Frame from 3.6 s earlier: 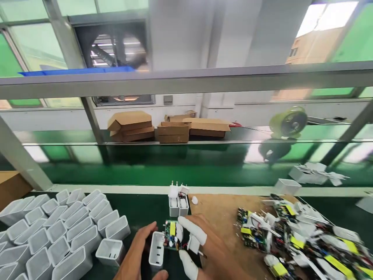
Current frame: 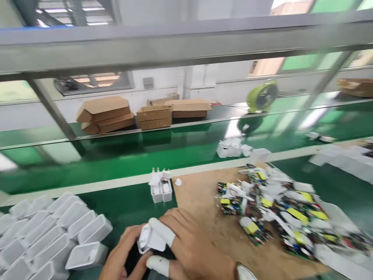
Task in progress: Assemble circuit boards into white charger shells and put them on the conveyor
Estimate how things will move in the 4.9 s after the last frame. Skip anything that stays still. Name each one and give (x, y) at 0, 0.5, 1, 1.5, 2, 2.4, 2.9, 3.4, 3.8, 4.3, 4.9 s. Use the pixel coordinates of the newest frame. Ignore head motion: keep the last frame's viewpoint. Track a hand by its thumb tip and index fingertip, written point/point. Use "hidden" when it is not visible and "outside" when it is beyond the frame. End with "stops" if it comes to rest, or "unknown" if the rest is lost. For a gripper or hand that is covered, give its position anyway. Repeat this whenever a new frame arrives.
white charger shell: (146, 241) (144, 245) (152, 241) (150, 241) (151, 234) (153, 234) (150, 227) (149, 227) (152, 223) (152, 226) (155, 236)
circuit board with white plug cap: (146, 238) (148, 239) (151, 239) (148, 235) (150, 226) (154, 226) (150, 221) (148, 222) (152, 221) (153, 225) hidden
right hand: (152, 252)/(148, 228) (149, 264)/(152, 235) (160, 253)/(150, 245) (171, 248)/(162, 251) (172, 244)/(152, 237) (169, 237)/(152, 230) (163, 230)/(144, 224) (167, 230)/(147, 226) (165, 233)/(149, 226) (163, 235)/(152, 223) (160, 222)/(151, 227)

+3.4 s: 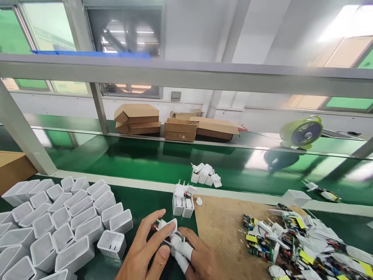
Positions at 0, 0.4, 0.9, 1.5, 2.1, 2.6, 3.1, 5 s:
white charger shell: (171, 240) (173, 237) (173, 240) (177, 252) (174, 247) (178, 244) hidden (186, 237)
circuit board with white plug cap: (171, 235) (174, 235) (174, 239) hidden hidden (177, 240) hidden (185, 237)
left hand: (164, 243)/(171, 221) (163, 243)/(166, 226) (162, 241)/(165, 230) (177, 268)/(167, 227) (175, 264)/(167, 223) (160, 209)/(160, 186) (185, 193)/(179, 174) (165, 244)/(172, 241)
right hand: (186, 250)/(168, 238) (184, 252)/(169, 239) (182, 253)/(174, 237) (184, 239)/(172, 241) (179, 242)/(172, 231) (182, 256)/(179, 221) unknown

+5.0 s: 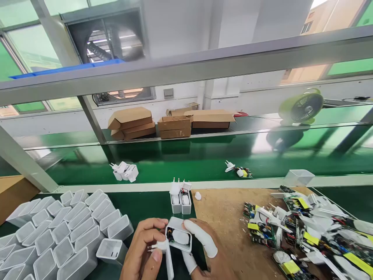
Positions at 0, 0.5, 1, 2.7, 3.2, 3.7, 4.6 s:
white charger shell: (178, 235) (175, 236) (172, 237) hidden hidden (165, 243) (173, 252)
circuit board with white plug cap: (177, 236) (173, 237) (170, 237) hidden hidden (163, 241) hidden
circuit board with white plug cap: (242, 172) (242, 172) (242, 172) (203, 181) (213, 188) (226, 196) (239, 226)

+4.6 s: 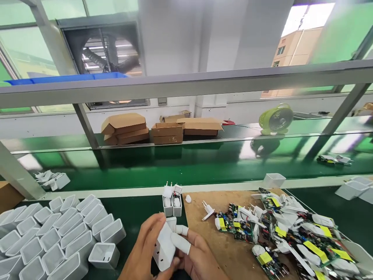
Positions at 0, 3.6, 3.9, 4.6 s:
white charger shell: (164, 247) (160, 205) stops
circuit board with white plug cap: (223, 222) (223, 222) (223, 222) (206, 234)
white charger shell: (104, 256) (111, 254) (128, 254) (157, 254)
left hand: (172, 254)/(164, 218) (105, 260)/(106, 253) unknown
right hand: (171, 233)/(163, 230) (170, 262)/(159, 247) (189, 251)/(177, 233) (215, 237)/(220, 239)

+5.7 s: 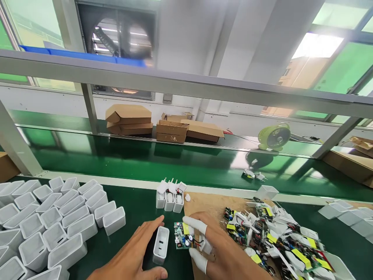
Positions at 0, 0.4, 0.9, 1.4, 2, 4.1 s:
circuit board with white plug cap: (184, 235) (179, 220) (177, 225) (170, 233) (169, 235) (166, 224)
white charger shell: (161, 244) (154, 237) (158, 240) (155, 234) (155, 235) (165, 228)
left hand: (159, 271)/(162, 218) (158, 251)/(156, 211) (159, 254)/(163, 217) (151, 241)/(158, 209) (151, 242)/(159, 212) (149, 222)/(154, 203)
right hand: (198, 247)/(180, 224) (187, 230)/(185, 206) (188, 241)/(184, 215) (184, 243)/(174, 221) (186, 257)/(169, 232) (174, 235)/(164, 226)

